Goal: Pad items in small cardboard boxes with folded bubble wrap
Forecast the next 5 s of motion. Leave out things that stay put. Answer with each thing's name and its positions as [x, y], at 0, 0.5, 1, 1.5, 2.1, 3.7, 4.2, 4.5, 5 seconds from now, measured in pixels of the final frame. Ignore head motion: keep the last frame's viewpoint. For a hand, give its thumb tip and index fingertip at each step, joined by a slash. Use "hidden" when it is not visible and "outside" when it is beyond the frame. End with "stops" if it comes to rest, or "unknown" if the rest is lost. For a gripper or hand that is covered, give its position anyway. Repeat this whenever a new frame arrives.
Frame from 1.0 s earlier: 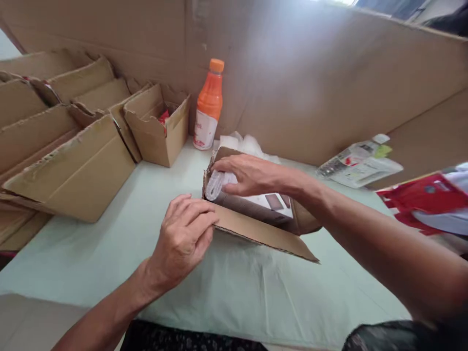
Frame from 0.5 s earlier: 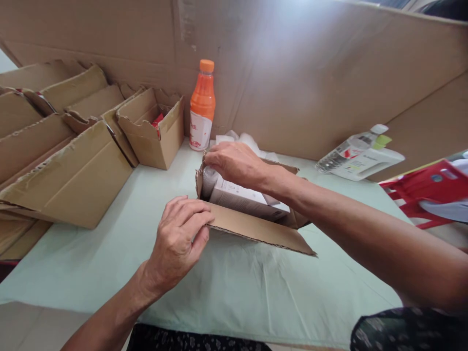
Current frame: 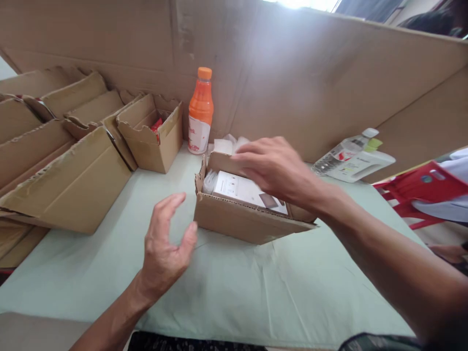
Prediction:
small cardboard box with white carton: [249, 203] [240, 195] [305, 227] [299, 219] [327, 229] [392, 187] stops
small cardboard box with mixed snack packets: [151, 133] [151, 133] [151, 133] [151, 133] [151, 133] [151, 133] [164, 132] [164, 141] [164, 212]
folded bubble wrap pad: [210, 182] [207, 176] [268, 235] [276, 247] [343, 270] hidden hidden hidden hidden
left hand: [191, 222]/[186, 196] [209, 214]/[203, 194] [250, 303]/[258, 258] [258, 272]/[261, 240] [291, 316]/[306, 275] [256, 303]/[264, 293] [163, 142]/[159, 126] [151, 149]/[155, 150] [126, 270]/[105, 249]
right hand: [243, 164]/[234, 166] [262, 231]/[264, 217] unknown

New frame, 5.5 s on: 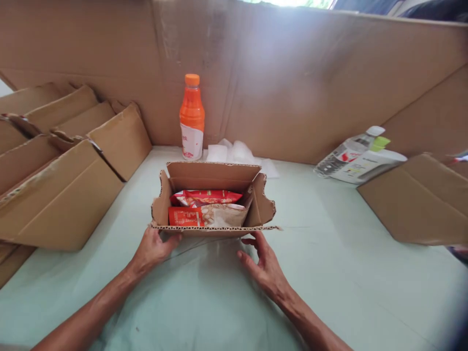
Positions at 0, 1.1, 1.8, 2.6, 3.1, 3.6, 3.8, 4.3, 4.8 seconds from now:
small cardboard box with mixed snack packets: [212, 203] [195, 202] [212, 165] [193, 157] [207, 158] [208, 158] [204, 158] [204, 163] [204, 163]
long bubble wrap strip: hidden [301, 217] [298, 211] [298, 211] [298, 211] [298, 211] [298, 211] [291, 213] [228, 262]
left hand: [179, 232]/[176, 225] [176, 232]/[171, 234] [184, 195]/[179, 189] [175, 191]/[168, 185] [178, 193]/[173, 187] [175, 199]/[173, 183] [179, 197]/[173, 182] [175, 197]/[162, 178] [201, 295]/[229, 272]
right hand: [237, 251]/[239, 228] [333, 265]/[318, 251] [236, 197]/[235, 187] [227, 202]/[227, 181] [230, 202]/[229, 186] [229, 205]/[231, 183] [228, 203]/[229, 183] [283, 241]/[280, 238] [245, 307]/[230, 278]

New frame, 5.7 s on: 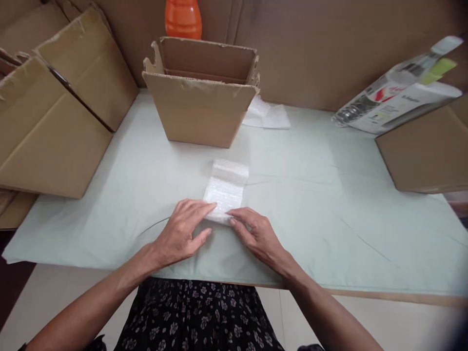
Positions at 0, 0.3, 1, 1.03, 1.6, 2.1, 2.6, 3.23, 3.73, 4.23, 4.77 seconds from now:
small cardboard box with mixed snack packets: [201, 95] [201, 95] [201, 95] [201, 95] [201, 95] [211, 95] [198, 161] [162, 148] [201, 155] [278, 174] [345, 183]
long bubble wrap strip: [225, 193] [224, 200] [218, 201] [217, 201] [223, 208] [269, 201] [247, 135] [189, 171] [202, 174] [255, 193] hidden
left hand: [208, 225]/[217, 204] [205, 208]/[212, 195] [204, 211]/[203, 192] [202, 212]/[199, 192] [210, 207]/[210, 178] [188, 100]/[197, 105] [142, 191]/[160, 189] [145, 187]/[153, 179] [162, 191]/[155, 172] [214, 201]/[207, 183] [241, 210]/[235, 183]
right hand: [230, 218]/[223, 216] [234, 229]/[230, 217] [226, 221]/[218, 214] [226, 218]/[219, 210] [233, 216]/[228, 216] [275, 207]/[271, 203] [262, 141]/[264, 139] [209, 169]/[212, 176] [242, 200]/[246, 191] unknown

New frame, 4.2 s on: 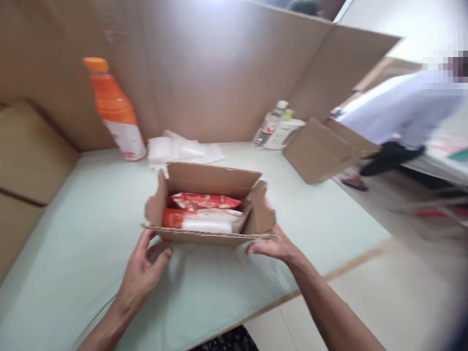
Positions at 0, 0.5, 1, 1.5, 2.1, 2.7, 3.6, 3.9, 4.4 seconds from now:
small cardboard box with mixed snack packets: [208, 207] [266, 202] [310, 199] [347, 196] stops
small cardboard box with red snack packets: [16, 229] [16, 229] [16, 229] [16, 229] outside [115, 252] [129, 181] [124, 180] [123, 179]
bubble wrap strip: hidden hidden hidden hidden hidden hidden hidden [191, 126] [232, 205]
bubble wrap sheet: hidden hidden hidden hidden hidden hidden hidden [195, 126] [240, 171]
left hand: [170, 245]/[163, 227] [201, 242]/[192, 217] [189, 255]/[190, 240] [179, 264]/[187, 252] outside [26, 338]/[0, 318] [118, 218]/[103, 212] stops

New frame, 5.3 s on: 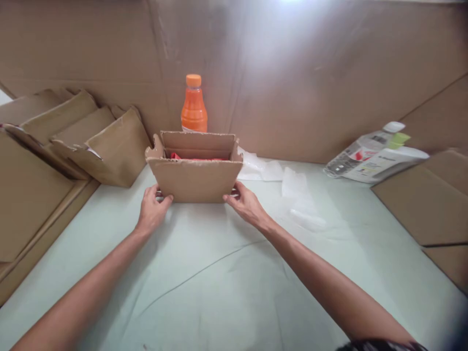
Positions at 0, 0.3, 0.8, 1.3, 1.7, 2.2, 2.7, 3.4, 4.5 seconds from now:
bubble wrap strip: [306, 216] [306, 216] [254, 241] [244, 247] [239, 253] [230, 231] [230, 231] [237, 279] [222, 267]
bubble wrap sheet: [295, 187] [295, 187] [295, 187] [300, 200] [308, 230] [240, 291] [251, 244] [233, 238] [221, 256]
left hand: [170, 195]/[164, 187] [171, 205]/[159, 192] [224, 247]/[208, 219] [226, 257]/[228, 235] [226, 285]/[232, 285] [236, 282]/[228, 248] [230, 254]/[238, 240] [221, 291]/[226, 298] [208, 293]/[221, 271]
right hand: [222, 194]/[222, 180] [255, 211]/[253, 193] [239, 280]/[227, 256] [303, 231]/[296, 220] [329, 230]/[320, 230] [263, 256]/[261, 240] [271, 208]/[272, 210] [241, 252]/[236, 247] [238, 291]/[227, 278]

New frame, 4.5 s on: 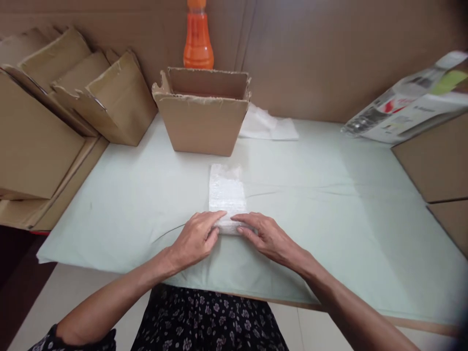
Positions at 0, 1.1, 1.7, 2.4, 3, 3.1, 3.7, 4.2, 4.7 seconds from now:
small cardboard box with red snack packets: [203, 112] [203, 112] [203, 112] [203, 112] [209, 118] [208, 128] [201, 161] [196, 161] [196, 161]
bubble wrap strip: [227, 203] [228, 205] [221, 223] [227, 203] [269, 203] [296, 208] [180, 146] [181, 152] [167, 159]
bubble wrap sheet: [227, 198] [228, 205] [220, 223] [227, 202] [268, 204] [294, 212] [201, 154] [202, 157] [185, 162]
left hand: [214, 226]/[227, 211] [211, 222]/[205, 204] [220, 228]/[225, 211] [219, 220]/[217, 189] [190, 128]/[199, 130] [189, 143]/[200, 143] [153, 190]/[164, 186] stops
right hand: [241, 225]/[232, 217] [230, 213]/[225, 204] [221, 214]/[223, 213] [233, 199]/[234, 187] [272, 205]/[268, 193] [299, 207]/[291, 193] [218, 146]/[203, 143] [221, 156]/[221, 159] unknown

